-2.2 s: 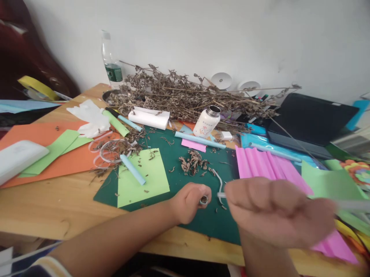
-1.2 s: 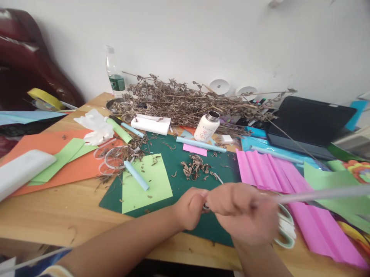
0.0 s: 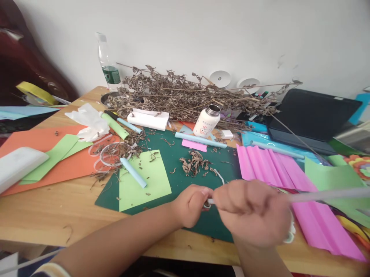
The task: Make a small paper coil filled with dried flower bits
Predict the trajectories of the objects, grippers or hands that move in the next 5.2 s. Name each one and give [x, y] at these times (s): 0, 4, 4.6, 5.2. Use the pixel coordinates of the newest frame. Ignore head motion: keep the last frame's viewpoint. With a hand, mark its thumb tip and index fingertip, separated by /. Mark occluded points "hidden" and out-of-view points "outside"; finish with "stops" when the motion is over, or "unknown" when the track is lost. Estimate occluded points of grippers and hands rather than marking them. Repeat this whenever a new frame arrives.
light blue paper tube: [206, 204] [204, 200] [205, 195] [216, 199]
long translucent plastic stick: [301, 197] [325, 186] [321, 201] [343, 201]
left hand: [208, 188]/[206, 209] [207, 185]/[207, 205] [203, 182]/[209, 201] [221, 205]/[222, 207]
right hand: [294, 199]/[264, 218] [292, 189]/[272, 211] [295, 192]/[273, 211] [297, 194]/[284, 216]

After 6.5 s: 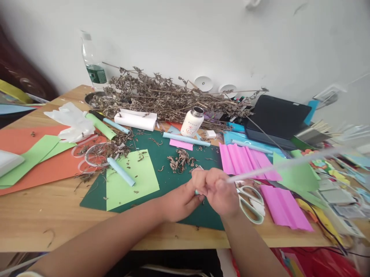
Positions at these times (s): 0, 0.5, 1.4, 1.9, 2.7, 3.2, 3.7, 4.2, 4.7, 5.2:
long translucent plastic stick: [254, 173] [264, 185] [252, 196] [247, 197] [265, 197] [248, 193] [246, 194] [250, 187] [247, 189] [260, 181]
left hand: [205, 198]/[210, 197] [203, 198]/[201, 199] [207, 205]/[205, 201] [206, 206]/[208, 207] [204, 198]/[202, 200] [205, 199]/[203, 199] [206, 198]/[205, 199] [206, 198]/[201, 200] [207, 203]/[206, 201] [204, 197]/[200, 197]
right hand: [225, 180]/[219, 195] [245, 182]/[228, 194] [228, 196]/[219, 202] [206, 191]/[214, 203] [228, 188]/[222, 196] [207, 188]/[211, 199] [199, 185]/[212, 197] [212, 183]/[212, 193] [201, 187]/[212, 198] [222, 179]/[215, 190]

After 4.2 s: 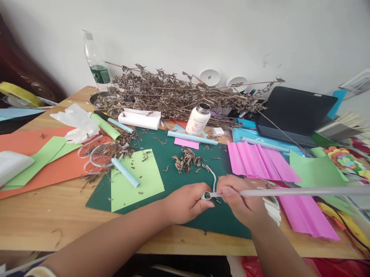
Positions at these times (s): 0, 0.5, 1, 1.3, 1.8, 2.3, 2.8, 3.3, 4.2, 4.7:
long translucent plastic stick: [266, 192] [262, 195] [279, 187] [271, 186] [265, 191] [268, 197] [262, 201] [261, 202] [261, 203] [258, 208]
right hand: [220, 187]/[220, 197] [208, 190]/[220, 202] [232, 183]/[224, 195] [221, 189]/[219, 199] [211, 192]/[215, 202] [210, 189]/[217, 202] [213, 190]/[215, 199] unknown

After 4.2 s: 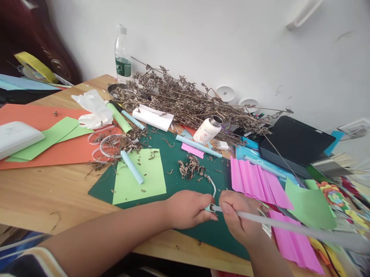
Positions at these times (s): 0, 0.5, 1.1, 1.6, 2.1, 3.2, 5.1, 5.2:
long translucent plastic stick: [269, 222] [266, 226] [266, 221] [269, 223] [266, 225] [262, 225] [271, 224] [249, 201]
left hand: [218, 218]/[208, 211] [218, 218]/[209, 211] [219, 221]/[210, 212] [218, 217]/[208, 209] [220, 224]/[208, 210] [218, 223]/[201, 208] stops
right hand: [225, 203]/[225, 213] [224, 206]/[223, 217] [225, 207]/[225, 218] [229, 205]/[230, 215] [226, 207]/[228, 218] [217, 207]/[220, 217] [229, 207]/[228, 221] unknown

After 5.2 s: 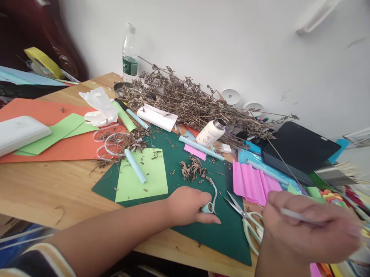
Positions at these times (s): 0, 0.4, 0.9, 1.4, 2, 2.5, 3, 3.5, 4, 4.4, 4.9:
light blue paper tube: [207, 208] [179, 172] [172, 166] [181, 173] [201, 180] [218, 220] [189, 173] [190, 180] [191, 182] [194, 184] [188, 176]
long translucent plastic stick: [255, 208] [216, 163] [247, 156] [296, 187] [236, 173] [246, 175] stops
small dried flower sprig: hidden hidden hidden hidden hidden hidden [201, 168] [202, 182] [202, 180] [202, 183] [203, 177]
left hand: [220, 225]/[201, 210] [184, 147]/[185, 153] [173, 146]/[175, 152] [186, 151]/[186, 152] [205, 186]/[203, 177] [226, 231]/[226, 227] [200, 177]/[198, 171] [201, 184]/[198, 182] [198, 184]/[197, 182] [204, 193]/[208, 175] [199, 179]/[199, 176]

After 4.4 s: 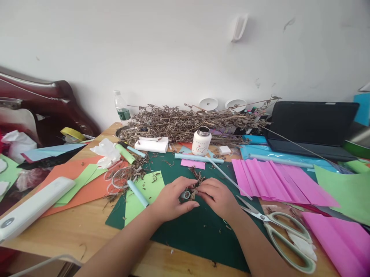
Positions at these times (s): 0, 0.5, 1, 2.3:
light blue paper tube: [185, 196] [179, 190] [181, 189] [173, 184]
left hand: [196, 203]/[197, 184] [190, 190]/[190, 187] [189, 187]/[191, 191] [181, 186]/[181, 189]
right hand: [199, 191]/[195, 193] [201, 189]/[197, 190] [205, 190]/[203, 194] [210, 189]/[208, 193]

